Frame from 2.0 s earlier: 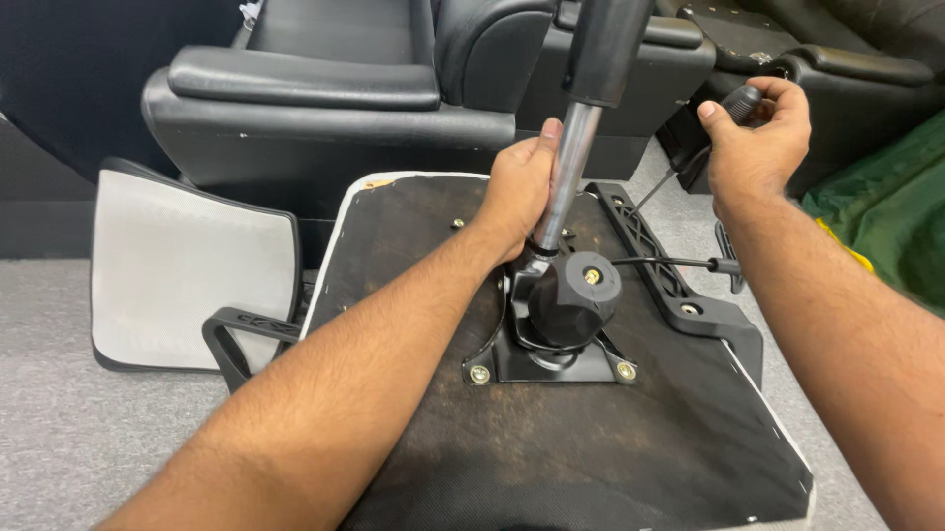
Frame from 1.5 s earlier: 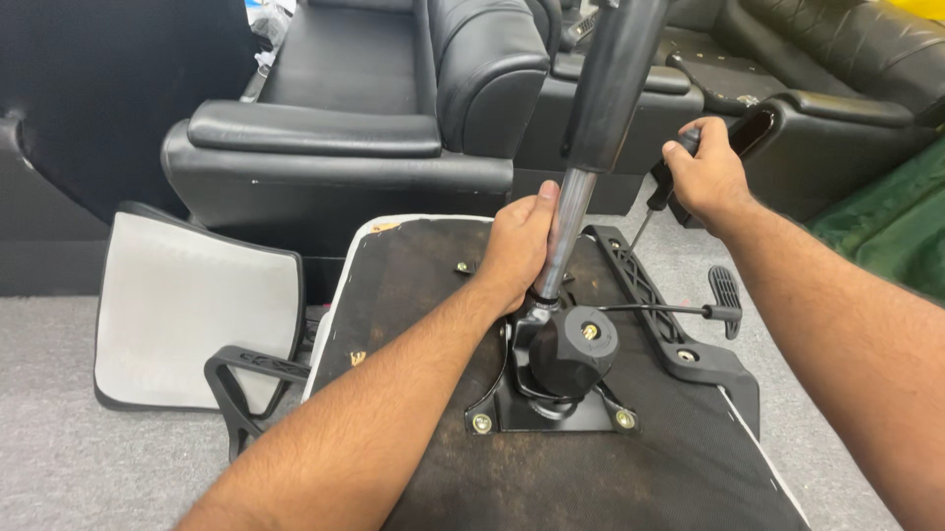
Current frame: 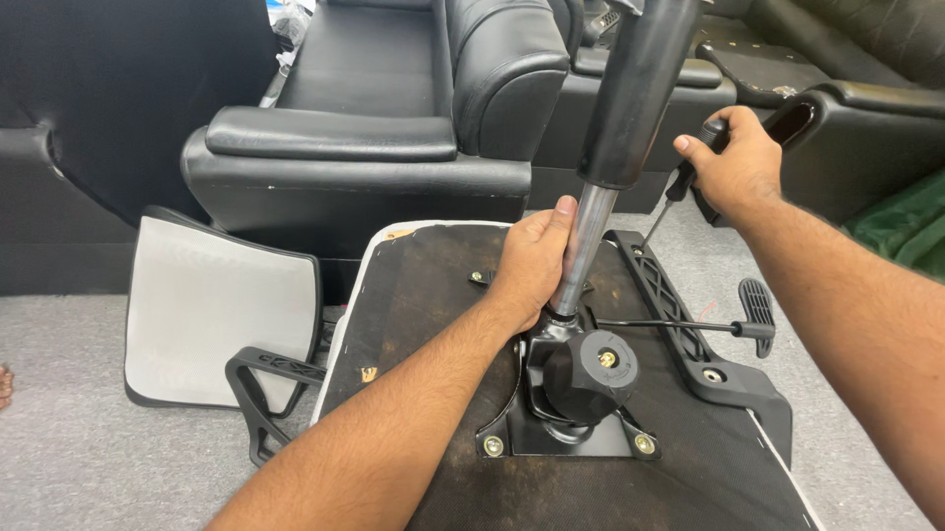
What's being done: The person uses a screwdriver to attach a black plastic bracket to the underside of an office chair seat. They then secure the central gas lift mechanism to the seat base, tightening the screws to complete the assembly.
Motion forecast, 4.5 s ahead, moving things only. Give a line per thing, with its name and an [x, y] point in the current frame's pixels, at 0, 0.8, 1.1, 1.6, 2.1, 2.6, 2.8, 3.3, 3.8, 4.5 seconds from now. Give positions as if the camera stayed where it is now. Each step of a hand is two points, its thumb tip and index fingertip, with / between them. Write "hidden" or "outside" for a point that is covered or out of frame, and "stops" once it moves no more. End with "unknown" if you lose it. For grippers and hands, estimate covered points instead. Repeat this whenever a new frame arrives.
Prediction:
right hand: [679, 146]/[705, 133] [687, 146]/[703, 124] [686, 146]/[701, 124] [685, 149]/[701, 126] [673, 134]/[691, 124] [674, 137]/[688, 129] [676, 137]/[687, 125] [670, 136]/[680, 123] [687, 138]/[703, 130] [705, 139]/[718, 120]

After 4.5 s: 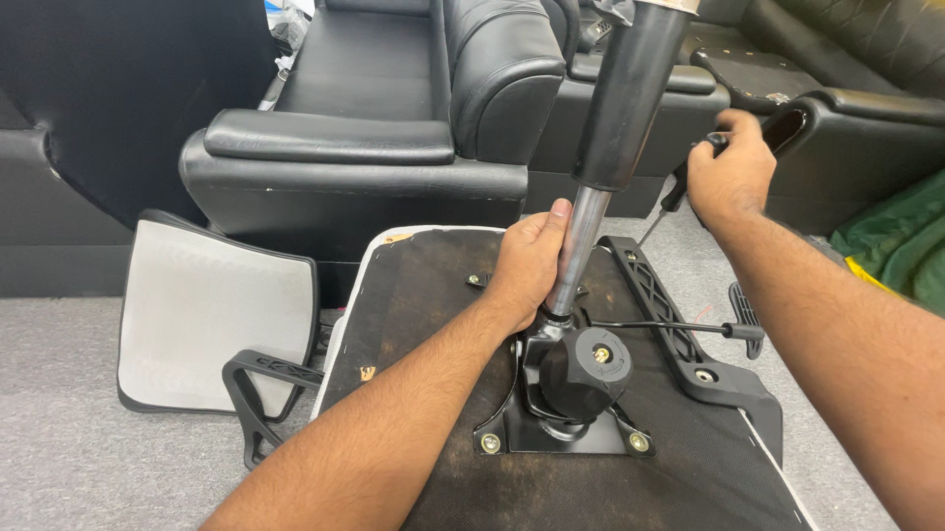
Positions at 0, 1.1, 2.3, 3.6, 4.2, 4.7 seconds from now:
right hand: [700, 143]/[712, 125] [684, 147]/[698, 133] [683, 141]/[706, 111] [678, 141]/[690, 132] [678, 141]/[697, 119] [687, 143]/[713, 122]

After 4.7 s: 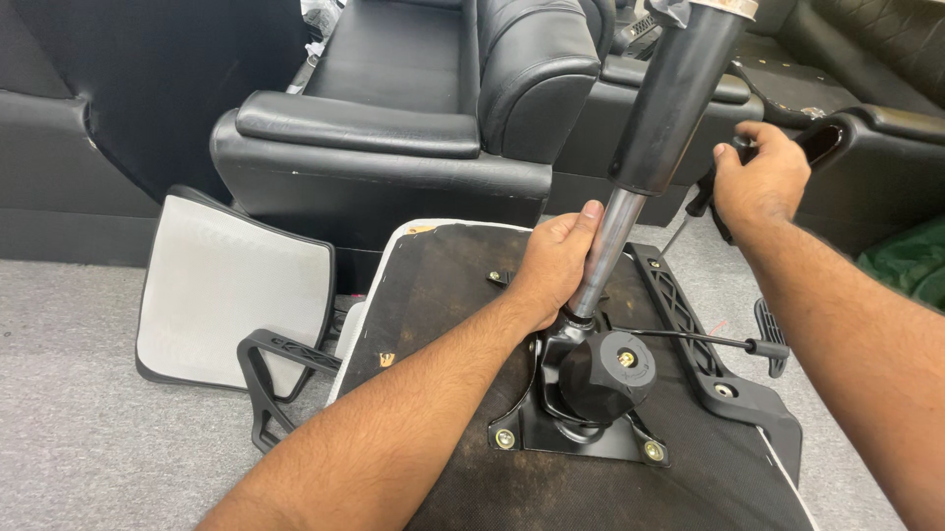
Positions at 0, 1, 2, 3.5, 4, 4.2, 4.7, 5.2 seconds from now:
black-handled screwdriver: [701, 196] [693, 197] [695, 196] [702, 217] [669, 248] stops
right hand: [720, 148]/[748, 127] [711, 147]/[737, 123] [718, 146]/[740, 119] [674, 230]/[694, 230] [649, 262]/[664, 258] [650, 261]/[663, 256] [650, 260]/[664, 251] [652, 261]/[672, 258]

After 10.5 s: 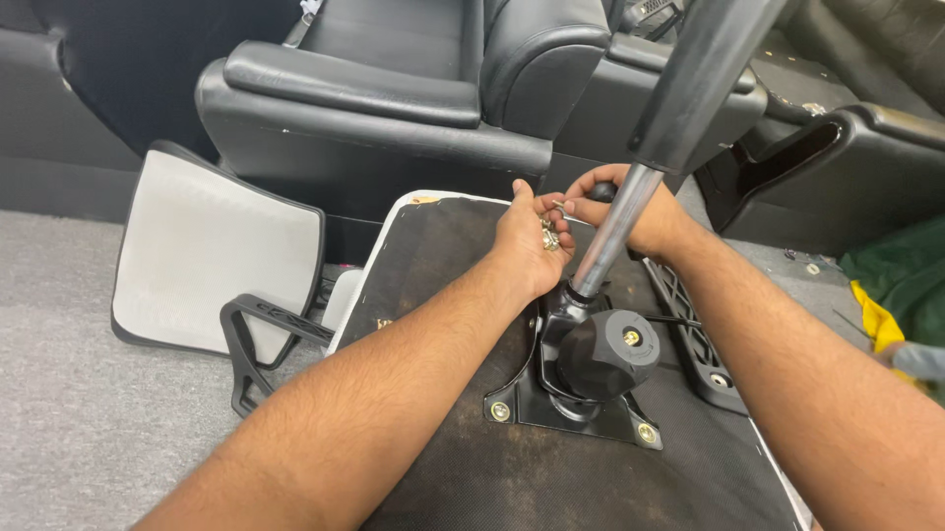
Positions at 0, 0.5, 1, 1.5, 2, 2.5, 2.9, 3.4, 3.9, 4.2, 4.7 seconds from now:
black-handled screwdriver: [604, 193] [699, 241] [792, 318] [778, 349] [798, 373] [794, 367] [783, 376] [776, 371] [755, 354] [755, 366] [754, 367]
left hand: [516, 181]/[555, 200] [537, 161]/[551, 202] [593, 243]/[584, 250] [596, 233]/[580, 257] [589, 234]/[581, 265] stops
right hand: [568, 208]/[571, 203] [670, 164]/[688, 159] [867, 238]/[915, 218] [878, 282]/[874, 257] [878, 296]/[893, 270] [938, 289]/[867, 261] outside/[857, 269] [889, 269]/[840, 273] [785, 274]/[831, 274] [752, 305]/[796, 287] [766, 329]/[787, 313]

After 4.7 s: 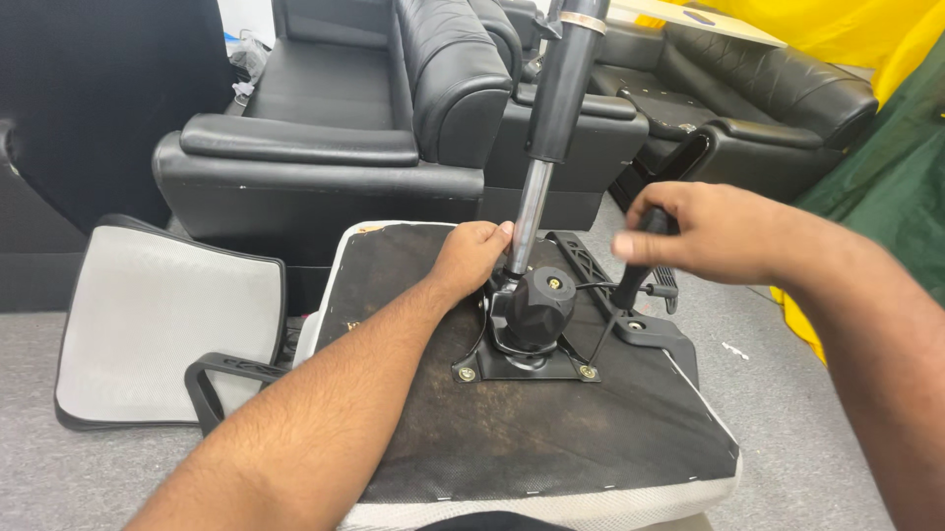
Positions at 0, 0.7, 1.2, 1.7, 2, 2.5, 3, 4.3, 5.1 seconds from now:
black-handled screwdriver: [631, 280] [646, 270] [637, 272] [635, 268] [626, 275] [625, 271] [628, 271] [633, 270] [664, 268]
right hand: [626, 248]/[644, 239] [638, 221]/[657, 214] [623, 223]/[640, 217] [637, 220]/[647, 188] [615, 236]/[635, 186] [605, 237]/[633, 187] [609, 237]/[638, 188] [629, 242]/[648, 191] [670, 225]/[696, 193]

